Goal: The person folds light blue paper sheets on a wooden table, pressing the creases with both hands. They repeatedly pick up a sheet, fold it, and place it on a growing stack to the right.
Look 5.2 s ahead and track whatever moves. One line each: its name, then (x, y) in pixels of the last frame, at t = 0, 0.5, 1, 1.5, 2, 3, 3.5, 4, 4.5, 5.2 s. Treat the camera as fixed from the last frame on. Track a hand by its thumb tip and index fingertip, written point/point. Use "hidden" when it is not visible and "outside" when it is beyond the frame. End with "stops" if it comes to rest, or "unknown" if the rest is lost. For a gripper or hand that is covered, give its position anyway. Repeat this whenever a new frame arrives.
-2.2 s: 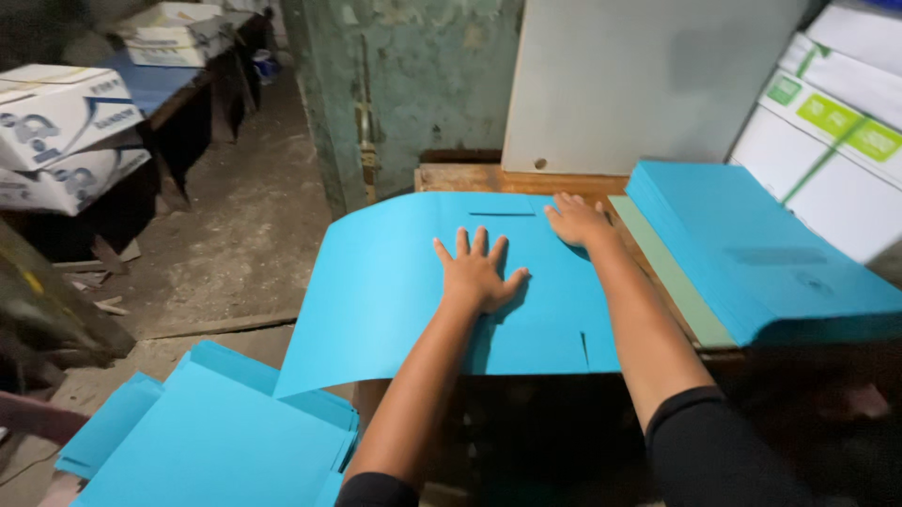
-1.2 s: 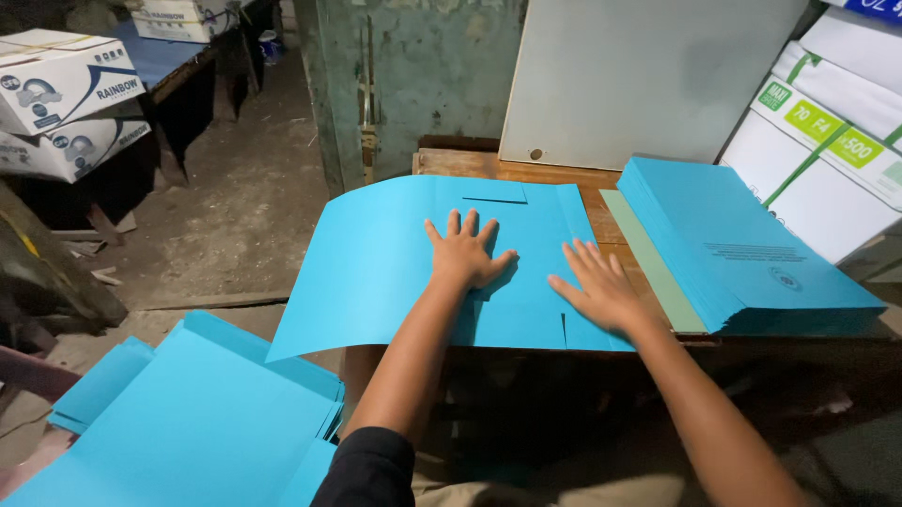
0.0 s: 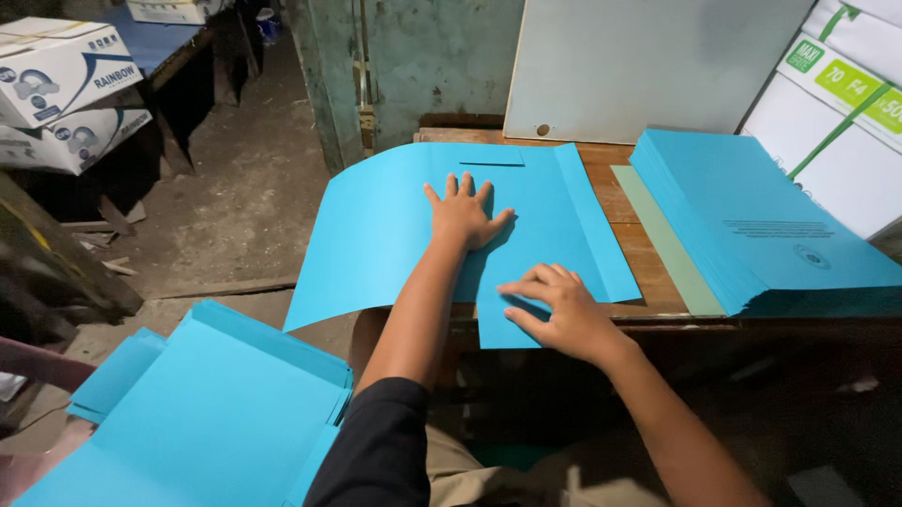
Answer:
light blue paper folder: (437, 237) (437, 249) (458, 306) (453, 305) (455, 331) (452, 336) (461, 336) (451, 340) (471, 335) (418, 344)
left hand: (510, 209)/(489, 185) (515, 229)/(489, 198) (542, 292)/(509, 248) (533, 272)/(502, 237) (545, 308)/(527, 266) (523, 243)/(498, 218) (530, 256)/(516, 222) (534, 257)/(514, 222) (498, 270)/(483, 231) (253, 355)/(223, 330)
right hand: (505, 310)/(501, 297) (515, 346)/(498, 322) (558, 287)/(554, 273) (547, 248)/(538, 234) (564, 291)/(553, 266) (518, 233)/(538, 216) (525, 238)/(545, 212) (608, 294)/(628, 266) (626, 317)/(639, 291) (585, 289)/(594, 271)

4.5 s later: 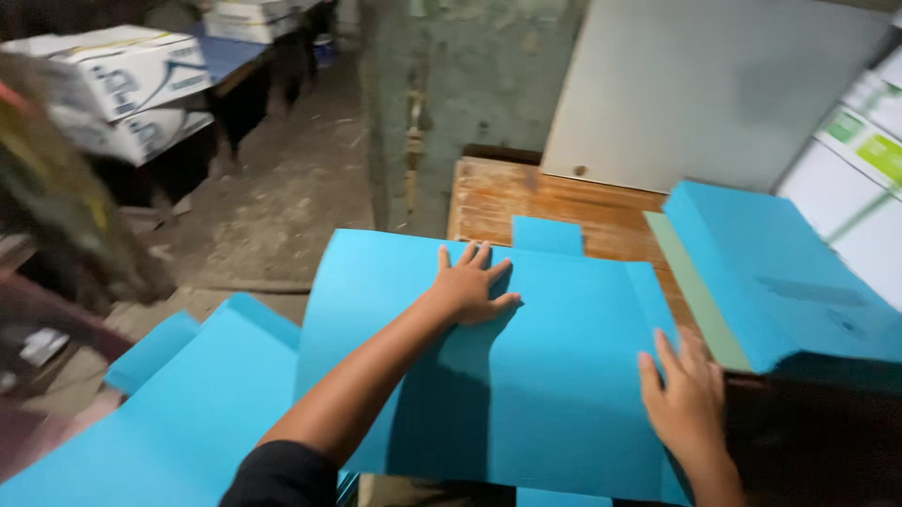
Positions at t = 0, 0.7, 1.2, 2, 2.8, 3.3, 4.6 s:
light blue paper folder: (486, 359) (427, 361) (99, 465) (268, 388) stops
light blue paper folder: (782, 275) (782, 275) (782, 275) (782, 275) (789, 263) (539, 261) (511, 282)
left hand: (521, 297)/(509, 259) (280, 350)/(255, 323) outside (195, 428)/(172, 414) (712, 333)/(721, 294) (610, 316)/(639, 266) (577, 236)/(559, 252)
right hand: (643, 360)/(658, 335) (605, 326)/(615, 310) (312, 316)/(308, 295) (282, 356)/(282, 329) (743, 311)/(770, 310) (706, 309)/(709, 293) (615, 285)/(627, 292)

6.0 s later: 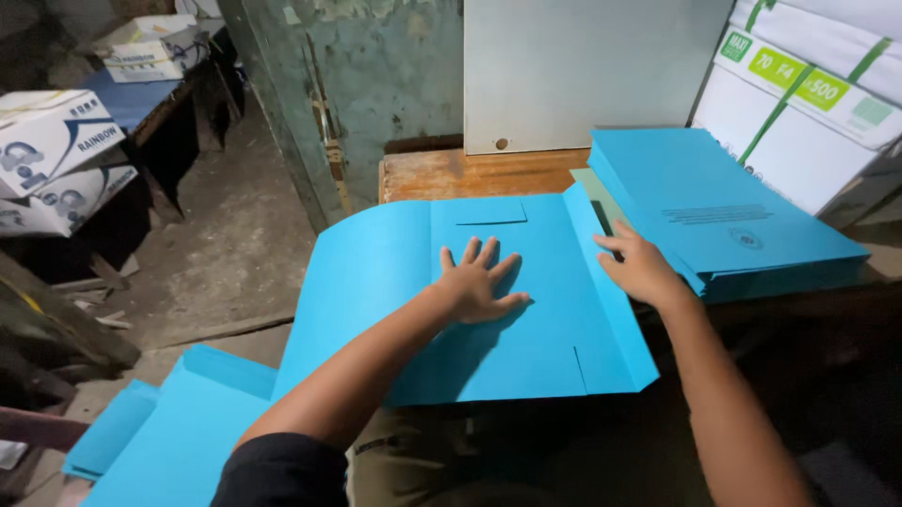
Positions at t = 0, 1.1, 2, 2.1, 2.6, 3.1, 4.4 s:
light blue paper folder: (444, 303) (443, 294) (434, 298) stops
left hand: (525, 296)/(518, 257) (529, 287)/(511, 246) (524, 285)/(505, 243) (524, 286)/(506, 239) (522, 286)/(504, 239) (521, 285)/(502, 239) (518, 289)/(500, 246)
right hand: (601, 262)/(588, 242) (539, 255)/(574, 231) (592, 358)/(603, 322) (590, 373)/(597, 342) (516, 385)/(526, 336) (516, 417)/(532, 438) (561, 347)/(564, 336)

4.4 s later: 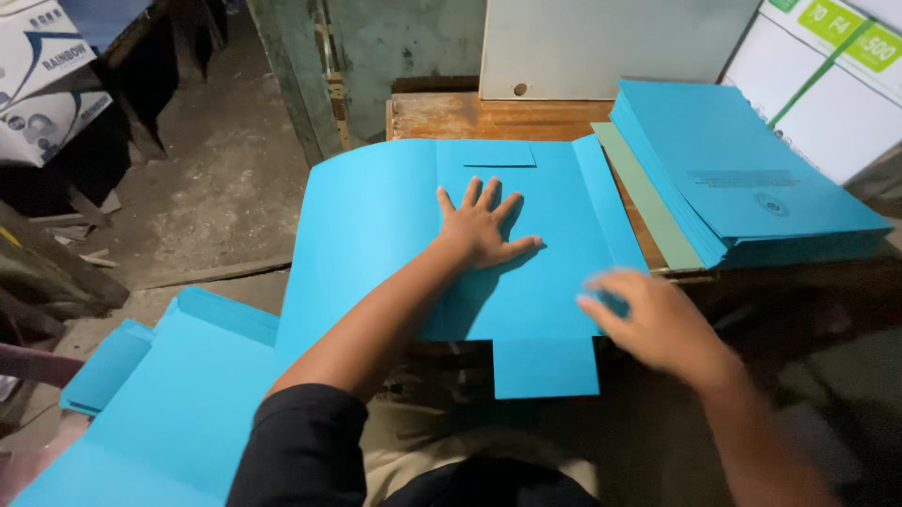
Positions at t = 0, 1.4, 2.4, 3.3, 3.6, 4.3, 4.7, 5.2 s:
light blue paper folder: (444, 246) (438, 280) (437, 291) (448, 290) (448, 288) (446, 292) (336, 321) (84, 499)
left hand: (538, 241)/(519, 196) (491, 189)/(472, 162) (499, 193)/(482, 165) (500, 193)/(480, 164) (496, 194)/(479, 167) (330, 311)/(328, 297) (218, 369)/(172, 339) outside
right hand: (584, 301)/(584, 291) (505, 179)/(497, 159) (514, 172)/(540, 154) (573, 270)/(596, 232) (578, 273)/(601, 237) (586, 265)/(601, 239) (487, 256)/(515, 226) (221, 370)/(232, 319)

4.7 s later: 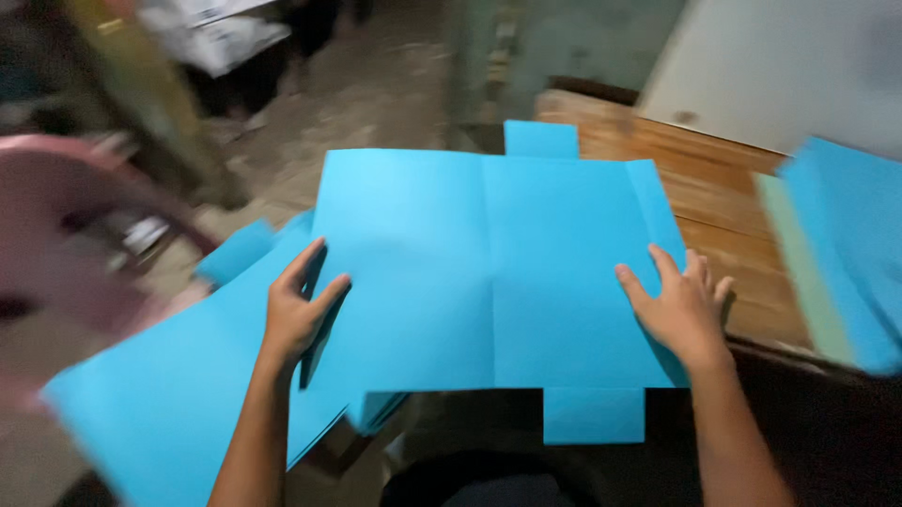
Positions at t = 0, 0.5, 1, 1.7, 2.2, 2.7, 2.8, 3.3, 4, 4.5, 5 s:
light blue paper folder: (490, 272) (227, 340) (236, 362) (328, 316) stops
light blue paper folder: (860, 253) (860, 253) (860, 253) (860, 253) outside (597, 207) (602, 206) (604, 211) (595, 213) (574, 217) (583, 219)
left hand: (347, 278)/(319, 239) (91, 430)/(44, 413) (179, 448)/(124, 442) (695, 236)/(731, 195) (808, 274)/(863, 243) (660, 247)/(660, 247) (697, 283)/(685, 252) (707, 257)/(699, 251) (634, 224)/(641, 199) (608, 204)/(593, 167) (610, 208)/(599, 169)
right hand: (617, 268)/(650, 250) (343, 281)/(361, 242) (345, 364)/(347, 336) (691, 273)/(695, 220) (869, 293)/(875, 283) (798, 243)/(837, 227) (789, 239)/(847, 232) (803, 241)/(885, 245) (721, 261)/(757, 244) (723, 287)/(729, 266) (734, 265)/(762, 241)

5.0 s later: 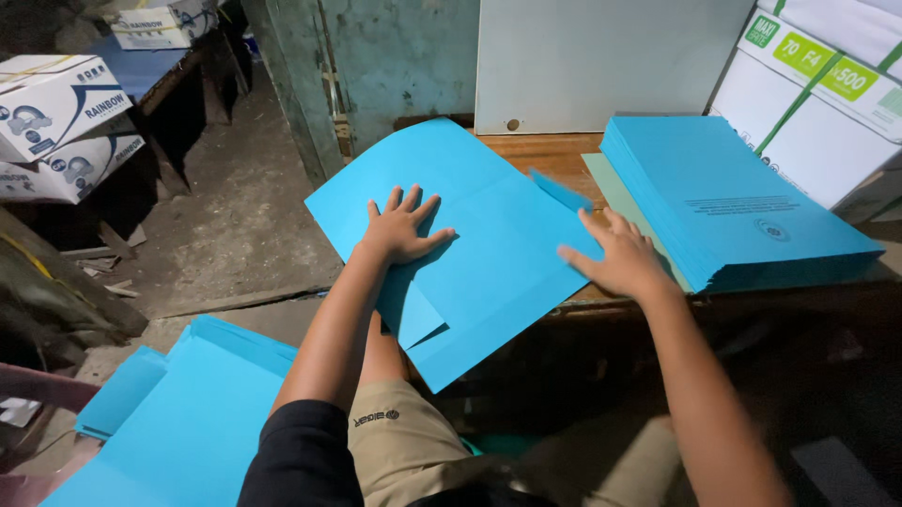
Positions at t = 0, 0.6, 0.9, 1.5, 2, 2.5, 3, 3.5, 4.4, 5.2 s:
light blue paper folder: (458, 239) (455, 242) (446, 240) (436, 241) (437, 224) (442, 221) (447, 231) (424, 263) (419, 251) (425, 249)
left hand: (453, 231)/(438, 198) (524, 265)/(513, 226) (526, 261)/(511, 222) (431, 311)/(433, 299) (445, 311)/(450, 272) (446, 309)/(448, 272) (455, 328)/(445, 278) (485, 352)/(487, 305) (544, 344)/(528, 266) (546, 360)/(543, 273)
right hand: (560, 246)/(582, 215) (508, 204)/(524, 189) (545, 238)/(564, 219) (554, 255)/(573, 229) (573, 236)/(580, 210) (548, 270)/(562, 268) (562, 301)/(585, 280) (516, 241)/(529, 212) (550, 309)/(540, 282) (515, 189)/(534, 175)

